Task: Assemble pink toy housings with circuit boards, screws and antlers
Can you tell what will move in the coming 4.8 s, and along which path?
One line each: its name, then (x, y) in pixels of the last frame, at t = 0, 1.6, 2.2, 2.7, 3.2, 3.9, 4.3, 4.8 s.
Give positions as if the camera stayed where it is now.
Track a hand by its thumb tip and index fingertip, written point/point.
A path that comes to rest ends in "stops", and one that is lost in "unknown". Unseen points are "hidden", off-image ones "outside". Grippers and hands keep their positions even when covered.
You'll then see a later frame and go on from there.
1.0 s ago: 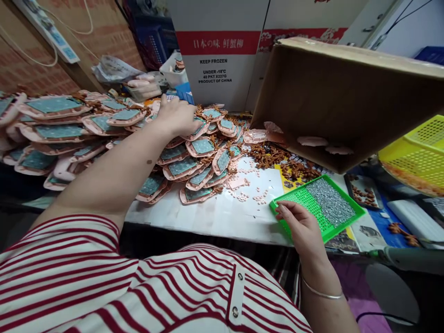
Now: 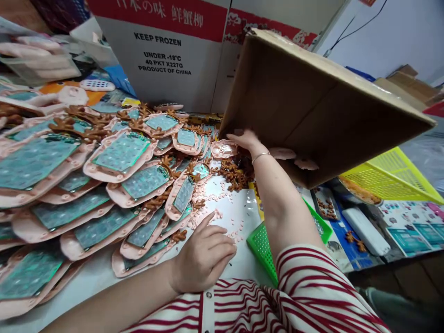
pink toy housing shell: (282, 153) hidden (250, 146) (245, 223) (194, 325) (214, 310) (191, 311) (194, 281)
green and brown circuit board with speaker: hidden hidden hidden (226, 238) (222, 273) (216, 322) (217, 269) (242, 281)
pink toy housing shell: (239, 132) (262, 177) stops
left hand: (229, 251)/(236, 251) (226, 254)/(234, 256) (228, 244)/(231, 242) (201, 226)/(209, 206) (203, 276)/(217, 222) outside/(229, 253) (228, 303)/(202, 213) (192, 269)/(205, 219)

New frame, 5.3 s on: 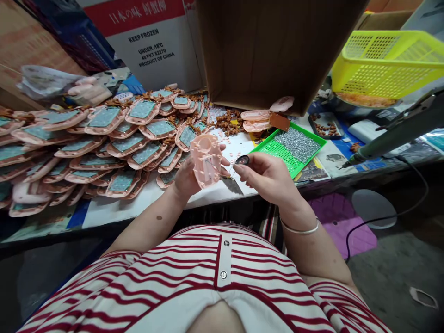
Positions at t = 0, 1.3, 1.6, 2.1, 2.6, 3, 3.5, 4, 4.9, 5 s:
pink toy housing shell: (206, 160) (223, 184) (222, 187) (222, 191) (208, 159) (217, 189) (225, 198) stops
green and brown circuit board with speaker: (232, 185) (243, 204) (244, 211) (239, 218) (225, 183) (238, 167) (240, 162) (243, 172) stops
left hand: (194, 154)/(222, 147) (222, 172)/(235, 167) (220, 171)/(235, 168) (231, 175)/(232, 172) (210, 145)/(206, 142) (226, 173)/(228, 173) (237, 188)/(238, 185) (236, 188)/(235, 186) (239, 193)/(238, 188) (237, 192)/(236, 188)
right hand: (232, 166)/(241, 175) (232, 170)/(231, 163) (232, 172)/(228, 165) (229, 176)/(222, 168) (227, 195)/(226, 172) (246, 170)/(241, 163) (244, 158)/(250, 157) (246, 176)/(249, 163) (246, 163)/(253, 167) (244, 164)/(249, 167)

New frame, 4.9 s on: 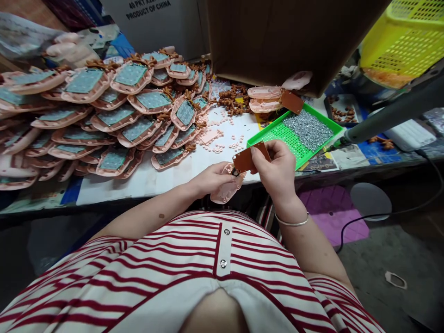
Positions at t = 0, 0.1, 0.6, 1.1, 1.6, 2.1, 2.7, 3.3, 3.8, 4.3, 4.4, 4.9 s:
pink toy housing shell: (227, 185) (226, 185) (227, 185) (229, 187) (230, 187) (230, 185) (229, 178) stops
green and brown circuit board with speaker: (250, 157) (247, 156) (244, 154) (238, 156) (246, 153) (241, 158) (231, 173) (229, 174) (229, 174) (229, 175) stops
left hand: (240, 179)/(239, 174) (239, 178)/(238, 174) (237, 176)/(238, 175) (240, 177)/(239, 175) (237, 178)/(239, 175) (235, 174)/(235, 174) (232, 172)/(237, 169) (233, 167)/(234, 166) (233, 165)/(236, 164) (223, 165)/(228, 166) (227, 169)/(233, 165) (229, 171)/(234, 165)
right hand: (251, 148)/(258, 153) (249, 148)/(255, 152) (244, 148)/(251, 149) (236, 155)/(239, 151) (244, 145)/(250, 146) (245, 161)/(243, 156) (233, 184)/(230, 186) (228, 189)/(226, 187) (232, 186)/(228, 186) (231, 188)/(228, 185) (227, 190)/(227, 185) (221, 201)/(224, 177)

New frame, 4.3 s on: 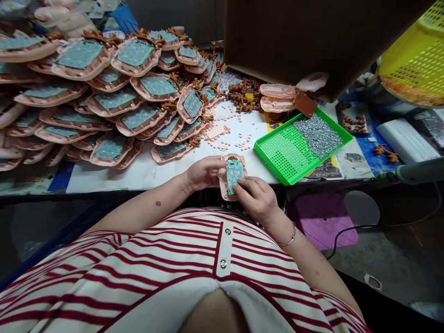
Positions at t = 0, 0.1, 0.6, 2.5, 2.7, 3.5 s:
pink toy housing shell: (233, 178) (233, 178) (232, 178) (233, 169) (240, 169) (245, 169)
green and brown circuit board with speaker: (235, 176) (234, 176) (233, 179) (233, 170) (240, 170) (245, 169)
grey electric screwdriver: (425, 169) (425, 169) (425, 169) (425, 169) (425, 169) (380, 108)
left hand: (231, 166)/(235, 166) (234, 170)/(239, 165) (236, 173)/(240, 166) (245, 168)/(244, 160) (251, 170)/(251, 160) (257, 169)/(258, 160)
right hand: (235, 190)/(233, 186) (231, 192)/(231, 187) (224, 202)/(230, 178) (280, 176)/(321, 155) unknown

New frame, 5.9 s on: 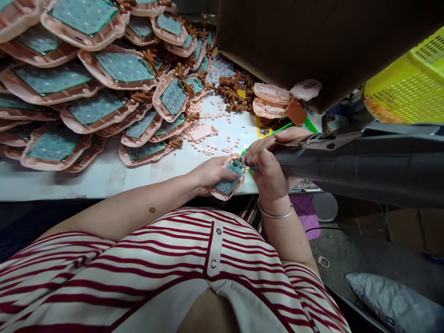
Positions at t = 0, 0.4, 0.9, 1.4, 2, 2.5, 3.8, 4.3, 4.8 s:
pink toy housing shell: (228, 178) (228, 177) (230, 177) (229, 178) (229, 174) (227, 169) (226, 169) (237, 203) (237, 206)
green and brown circuit board with speaker: (229, 178) (229, 177) (230, 177) (229, 179) (229, 174) (227, 169) (226, 169) (235, 207) (234, 209)
grey electric screwdriver: hidden (351, 161) (359, 157) (387, 158) (385, 166) (365, 228) hidden (429, 249) hidden
left hand: (242, 179)/(241, 168) (242, 179)/(240, 168) (242, 178)/(241, 169) (242, 179)/(243, 170) (240, 174)/(240, 164) (239, 169)/(239, 158) (237, 168)/(237, 158) (238, 219)/(248, 207) (234, 217)/(251, 205)

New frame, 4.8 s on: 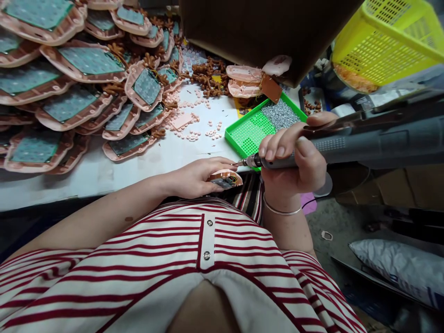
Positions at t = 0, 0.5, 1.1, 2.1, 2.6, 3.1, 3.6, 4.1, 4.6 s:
pink toy housing shell: (226, 179) (225, 179) (225, 179) (209, 149) stops
green and brown circuit board with speaker: (224, 182) (224, 182) (223, 182) (209, 149) stops
grey electric screwdriver: (357, 142) (360, 145) (358, 148) (335, 151) (314, 144) (314, 141) (303, 132) (305, 137) (297, 129)
left hand: (225, 188)/(240, 176) (224, 187)/(240, 179) (224, 185)/(239, 176) (219, 146)/(216, 139) (218, 144)/(216, 137) (218, 143)/(216, 137) stops
right hand: (304, 135)/(311, 117) (300, 137)/(297, 132) (299, 143)/(295, 137) (273, 146)/(282, 133) (234, 148)/(244, 131) (234, 147)/(241, 138) (233, 147)/(243, 130) (231, 148)/(238, 132) (224, 146)/(228, 132)

